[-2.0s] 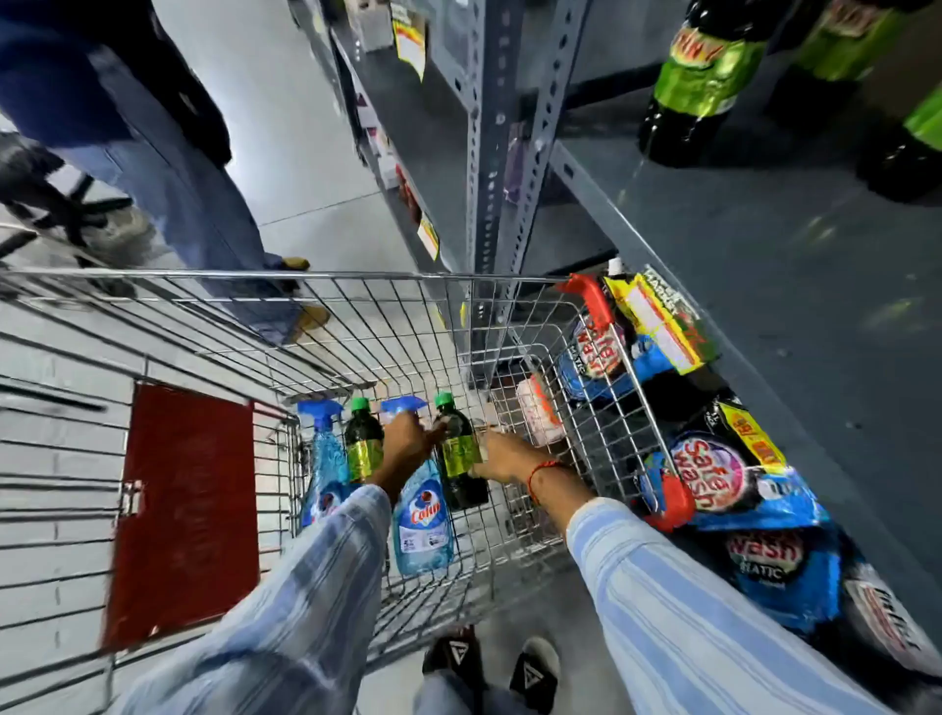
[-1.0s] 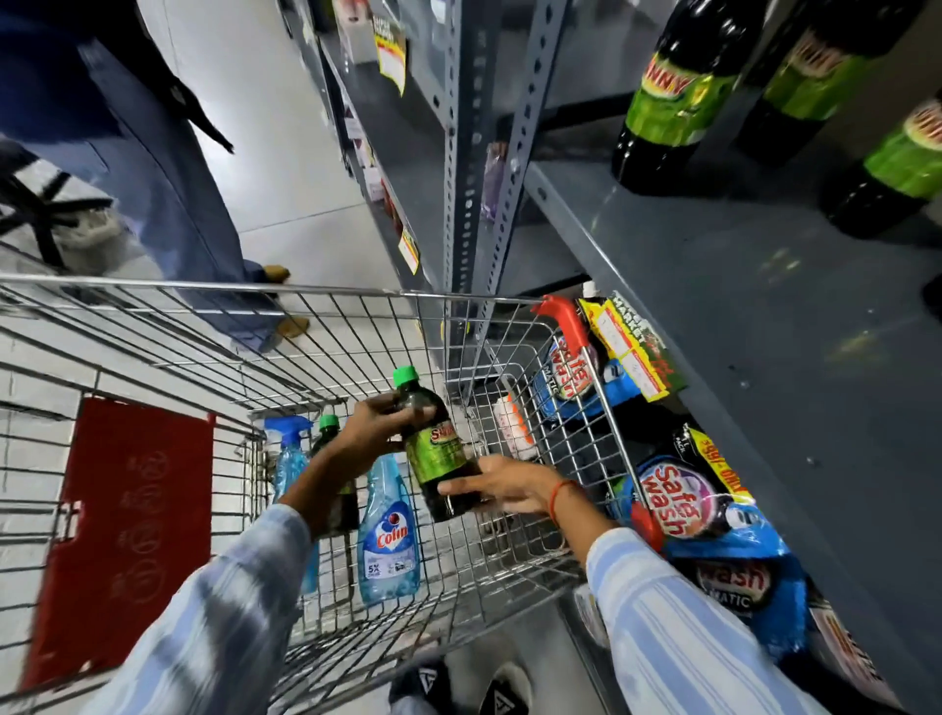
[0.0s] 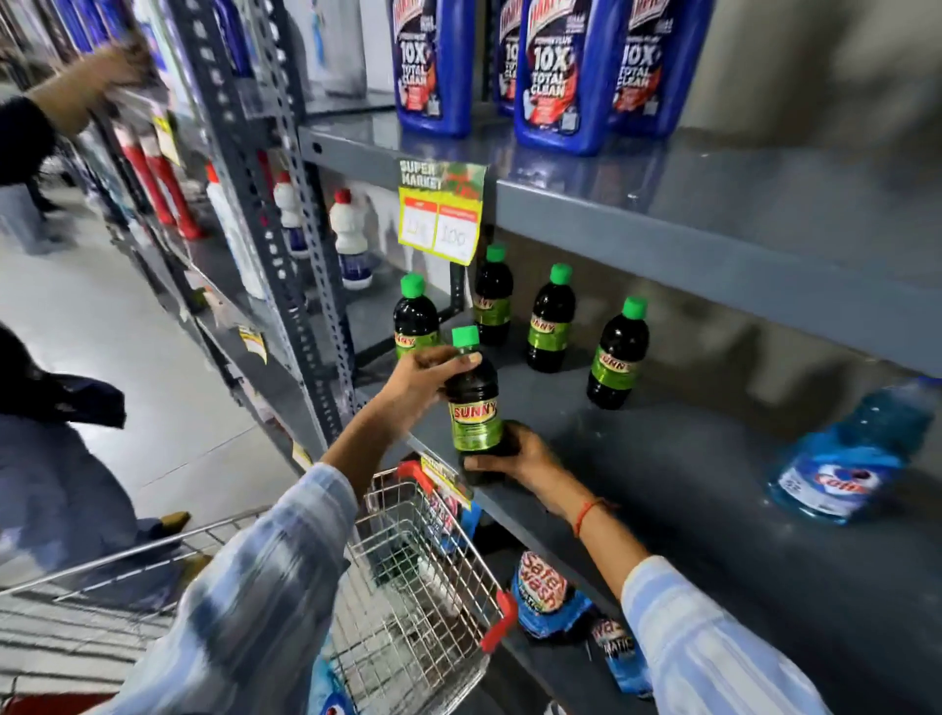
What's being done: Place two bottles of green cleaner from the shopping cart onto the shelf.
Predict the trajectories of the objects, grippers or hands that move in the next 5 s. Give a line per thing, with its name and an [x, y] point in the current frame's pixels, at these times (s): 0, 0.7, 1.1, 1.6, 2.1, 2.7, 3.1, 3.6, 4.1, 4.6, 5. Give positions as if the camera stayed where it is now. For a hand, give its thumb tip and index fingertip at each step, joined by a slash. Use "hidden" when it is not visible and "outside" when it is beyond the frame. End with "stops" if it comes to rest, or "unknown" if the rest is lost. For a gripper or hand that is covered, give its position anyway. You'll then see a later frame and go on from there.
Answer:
dark cleaner bottle with green cap and label: [474, 413] [489, 356] stops
dark cleaner bottle with green cap and label: [267, 684] [267, 684] [267, 684] [267, 684] [263, 688] [260, 649] [313, 527] [544, 399] [568, 382] stops
left hand: [477, 368]/[481, 364] [489, 330]/[495, 312] [423, 387]/[418, 359] [255, 655]/[247, 680] [279, 646]/[257, 670] [247, 620]/[253, 621] [310, 494]/[321, 479] [559, 385]/[548, 362] [585, 388]/[577, 355] [385, 521]/[377, 492] [312, 671]/[285, 677]
right hand: [470, 466]/[475, 437] [470, 395]/[492, 366] [454, 425]/[502, 401] outside/[278, 688] outside [277, 694]/[274, 680] [348, 581]/[344, 552] [541, 456]/[551, 421] [551, 432]/[571, 400] [414, 540]/[443, 504] [318, 700]/[327, 672]

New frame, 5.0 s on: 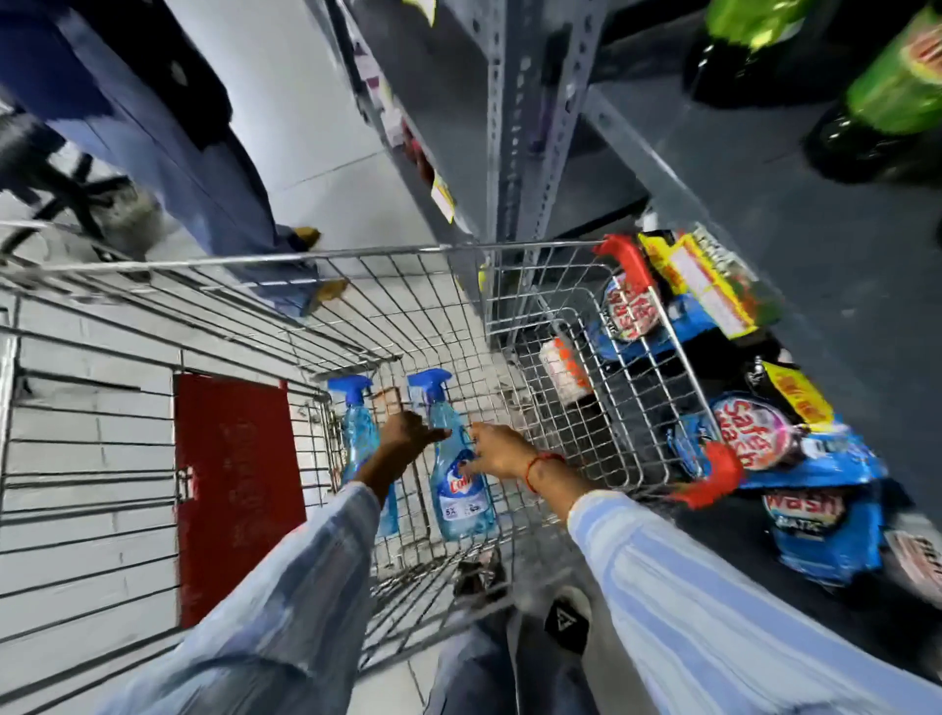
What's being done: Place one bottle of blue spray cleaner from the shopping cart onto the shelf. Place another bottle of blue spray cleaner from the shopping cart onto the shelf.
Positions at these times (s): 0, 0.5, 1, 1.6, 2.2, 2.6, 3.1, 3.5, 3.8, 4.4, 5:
blue Colin spray bottle: [455, 467] [454, 468] [468, 400] outside outside outside stops
blue Colin spray bottle: [362, 450] [362, 450] [362, 450] [362, 450] [362, 450] [362, 450] [362, 450] [362, 450] [356, 471] [368, 467] [527, 386]
left hand: [452, 437]/[427, 436] [453, 438]/[447, 448] [458, 377]/[453, 374] outside outside outside [641, 466]/[635, 430] [351, 441]/[337, 460] [362, 444]/[348, 444] [384, 444]/[369, 456] [564, 405]/[540, 389]
right hand: [460, 470]/[466, 444] [472, 502]/[475, 500] [496, 465]/[498, 444] outside outside outside [711, 512]/[745, 447] [369, 491]/[393, 448] [364, 512]/[373, 494] [392, 525]/[387, 514] [522, 486]/[525, 445]

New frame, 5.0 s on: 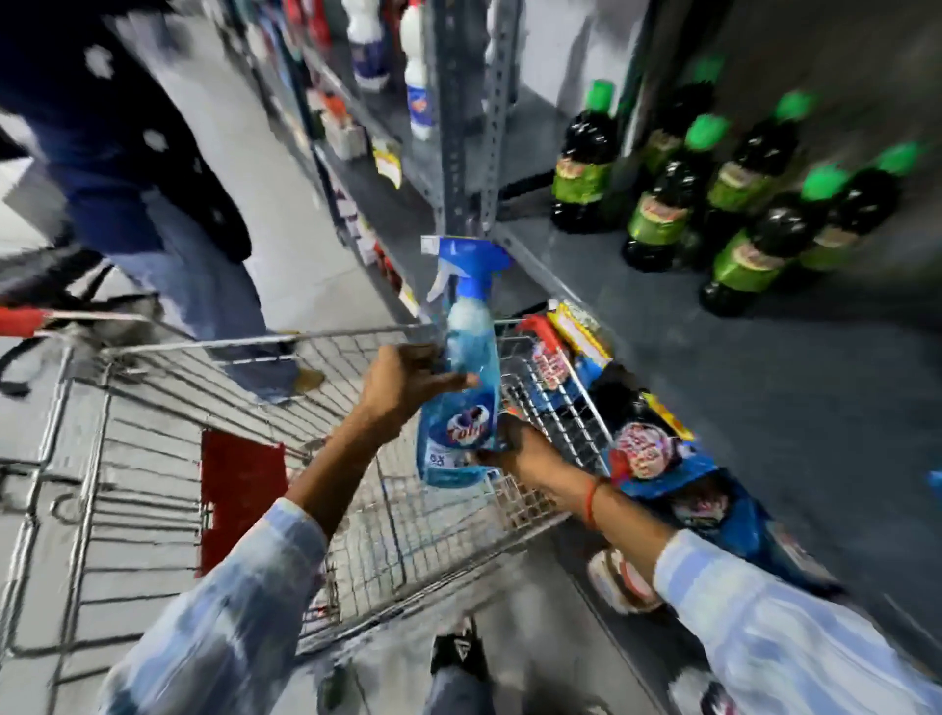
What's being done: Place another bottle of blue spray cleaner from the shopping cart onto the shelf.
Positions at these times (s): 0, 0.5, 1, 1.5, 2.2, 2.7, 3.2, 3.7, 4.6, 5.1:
blue Colin spray bottle: [462, 383] outside outside outside outside outside stops
left hand: [481, 387]/[467, 378] outside outside outside outside outside outside outside stops
right hand: [468, 461]/[470, 440] outside outside outside outside outside outside outside stops

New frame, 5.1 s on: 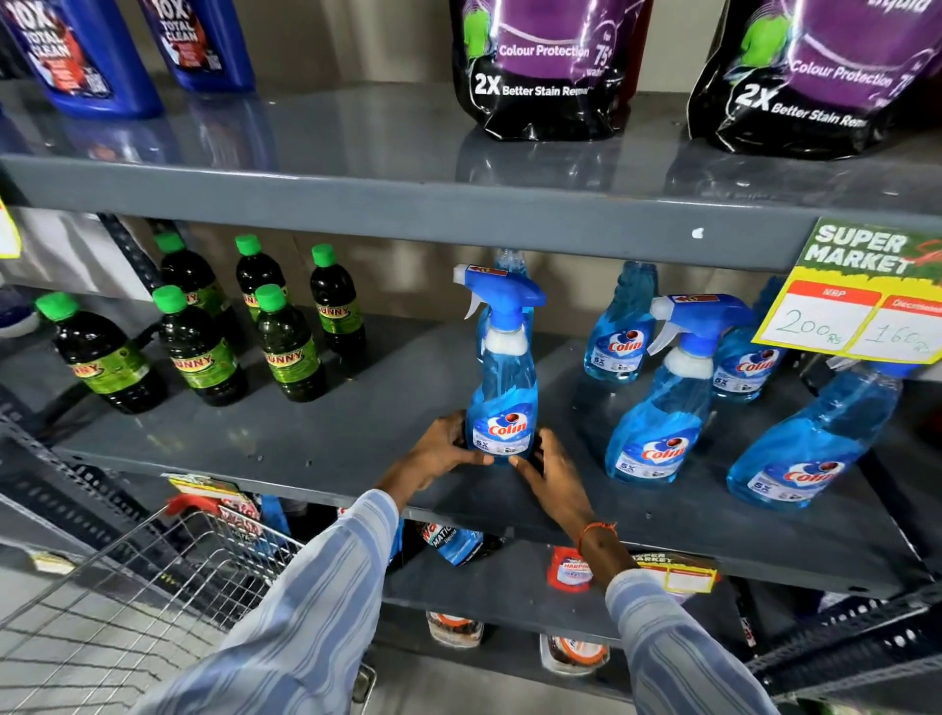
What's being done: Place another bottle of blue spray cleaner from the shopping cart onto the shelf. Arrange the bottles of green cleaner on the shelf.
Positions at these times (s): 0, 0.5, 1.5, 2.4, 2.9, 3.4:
dark cleaner bottle with green cap and label: [200, 352] [200, 352] [200, 352] [200, 352] [205, 356] [192, 375]
dark cleaner bottle with green cap and label: [290, 349] [290, 349] [292, 352] [282, 374] [292, 377] [292, 377]
blue Colin spray bottle: [505, 380] [507, 381] [474, 402] stops
left hand: [491, 465]/[486, 425] [489, 468]/[481, 431] [313, 409]/[279, 376] [284, 432]/[271, 391] [228, 410]/[199, 375] [204, 430]/[189, 393]
right hand: [511, 458]/[523, 438] [509, 459]/[522, 442] [320, 395]/[339, 365] [297, 415]/[316, 390] [227, 404]/[245, 376] [238, 420]/[238, 393]

